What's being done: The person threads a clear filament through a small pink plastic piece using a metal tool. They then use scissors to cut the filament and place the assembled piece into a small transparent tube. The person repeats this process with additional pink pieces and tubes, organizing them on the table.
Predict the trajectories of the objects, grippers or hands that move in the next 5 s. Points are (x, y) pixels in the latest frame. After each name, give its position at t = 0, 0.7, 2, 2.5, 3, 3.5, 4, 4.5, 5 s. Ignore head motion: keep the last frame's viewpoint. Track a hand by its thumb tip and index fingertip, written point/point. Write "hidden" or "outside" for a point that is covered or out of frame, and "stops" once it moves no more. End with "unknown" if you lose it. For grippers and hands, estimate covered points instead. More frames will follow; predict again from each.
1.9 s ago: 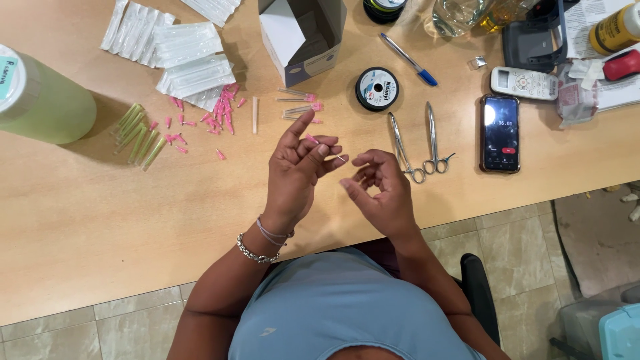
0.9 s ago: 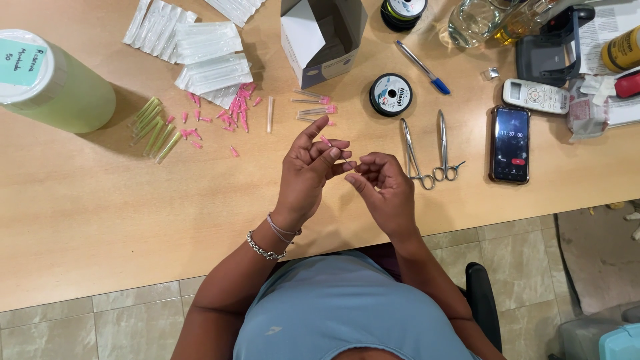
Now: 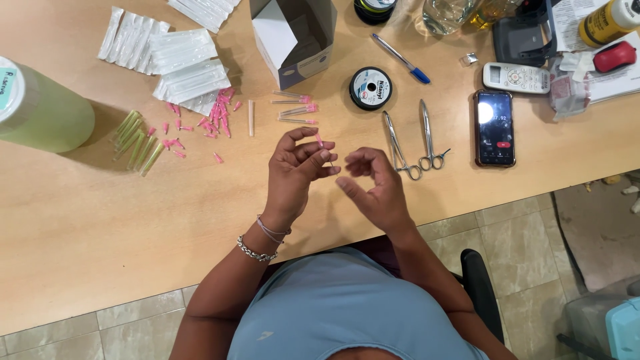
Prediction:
needle with pink plastic hub: (323, 147) (348, 175) (333, 167) stops
thin translucent filament: hidden hidden (290, 181) (332, 190) (333, 206) (333, 200) (333, 155) (336, 150) (338, 148)
left hand: (326, 151)/(316, 131) (348, 179)/(348, 158) (334, 168)/(332, 149) (333, 170)/(331, 152) (330, 170)/(328, 152) (331, 170)/(331, 152) stops
right hand: (337, 178)/(354, 156) (367, 141)/(365, 140) (337, 138)/(339, 132) (373, 112)/(373, 113) (406, 99)/(410, 97) (346, 152)/(343, 149) (335, 150)/(338, 150) (342, 139)/(344, 141) (345, 133)/(347, 134)

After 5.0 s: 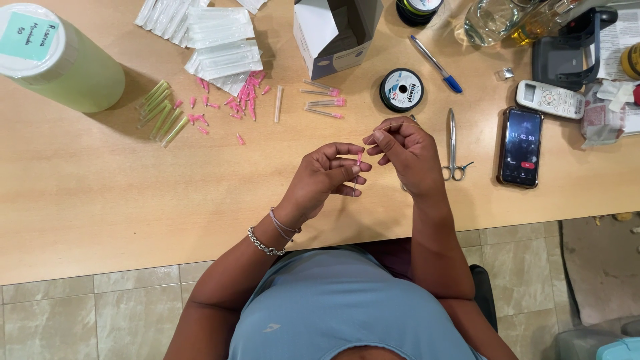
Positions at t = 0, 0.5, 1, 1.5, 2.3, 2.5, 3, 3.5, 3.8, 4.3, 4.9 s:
needle with pink plastic hub: (358, 166) (355, 166) (353, 162) (303, 97) (317, 131) (318, 133) stops
thin translucent filament: (367, 144) (359, 149) (355, 145) (331, 70) hidden hidden hidden hidden hidden hidden hidden
left hand: (358, 168)/(361, 150) (354, 166)/(357, 148) (351, 162)/(354, 145) (304, 98)/(298, 80) (316, 129)/(316, 117) (319, 130)/(318, 118) (321, 133)/(321, 120) stops
right hand: (377, 130)/(378, 131) (364, 142)/(360, 138) (360, 147)/(357, 135) (393, 179)/(386, 176) (321, 112)/(315, 108) (325, 114)/(319, 110) (324, 113)/(322, 112) (324, 112)/(323, 114) (322, 115)/(323, 113) (327, 111)/(329, 114) (331, 106)/(331, 109)

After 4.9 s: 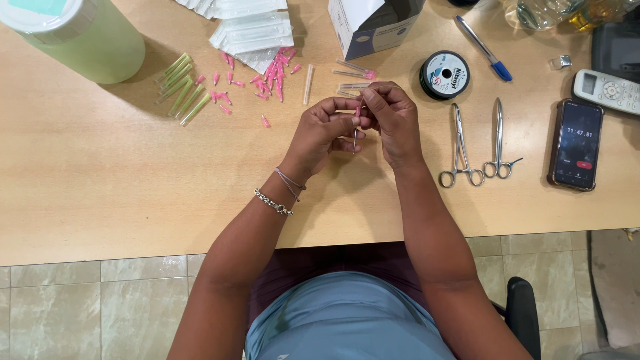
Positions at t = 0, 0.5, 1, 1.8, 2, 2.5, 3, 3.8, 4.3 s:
needle with pink plastic hub: (357, 120) (342, 104) (373, 129) (380, 121) (378, 113) stops
curved metal forceps: (460, 146) (460, 146) (460, 146) (460, 146) (449, 159) (401, 176) (367, 153) (364, 147) (366, 145)
left hand: (359, 120)/(360, 106) (340, 104)/(336, 91) (372, 125)/(362, 120) (365, 119)/(365, 115) (361, 115)/(363, 110) (358, 111)/(362, 108) (357, 112)/(360, 111) (356, 111)/(358, 109) (360, 114)/(363, 110)
right hand: (369, 88)/(368, 92) (357, 120)/(356, 112) (377, 133)/(378, 131) (452, 185)/(465, 172) (447, 196)/(469, 177) (370, 217)/(387, 191) (345, 195)/(355, 190) (342, 180)/(354, 183) (345, 177)/(357, 183)

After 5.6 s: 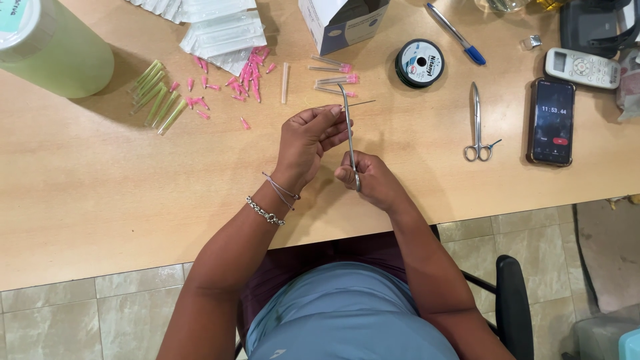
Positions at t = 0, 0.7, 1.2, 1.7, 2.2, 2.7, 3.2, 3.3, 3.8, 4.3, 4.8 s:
needle with pink plastic hub: (353, 105) (352, 106) (343, 107) (349, 106) (355, 113) (350, 103) (345, 92) (349, 95) (365, 109) (399, 112) hidden
thin translucent filament: hidden hidden hidden (324, 93) (317, 95) (309, 97) (302, 99) (296, 101) (332, 111) (369, 121) hidden
curved metal forceps: (350, 138) (349, 138) (344, 135) (341, 138) (352, 144) (368, 156) (448, 132) (454, 132) (438, 138) stops
left hand: (337, 110)/(339, 111) (337, 110)/(338, 114) (327, 104)/(338, 114) (332, 108)/(336, 113) (340, 113)/(342, 118) (325, 102)/(334, 103) (324, 101)/(334, 104) (326, 103)/(337, 106) (342, 115)/(350, 120) (348, 119)/(353, 125) (152, 88)/(155, 86)
right hand: (333, 170)/(346, 178) (331, 172)/(345, 182) (341, 168)/(353, 186) (323, 171)/(343, 177) (336, 179)/(347, 190) (347, 204)/(364, 190) (438, 163)/(459, 157) (440, 163)/(458, 162) (377, 137)/(382, 123) (386, 114)/(386, 115) (549, 62)/(551, 65)

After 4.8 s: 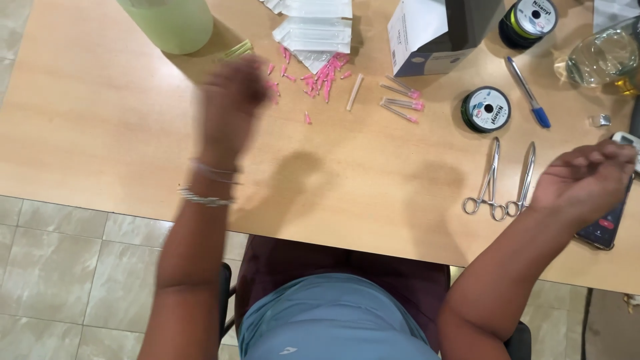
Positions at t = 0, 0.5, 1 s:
left hand: (250, 66)/(253, 65) (281, 83)/(277, 77) (358, 90)/(354, 86)
right hand: (620, 147)/(622, 150) (475, 101)/(471, 102) (422, 118)/(424, 121)

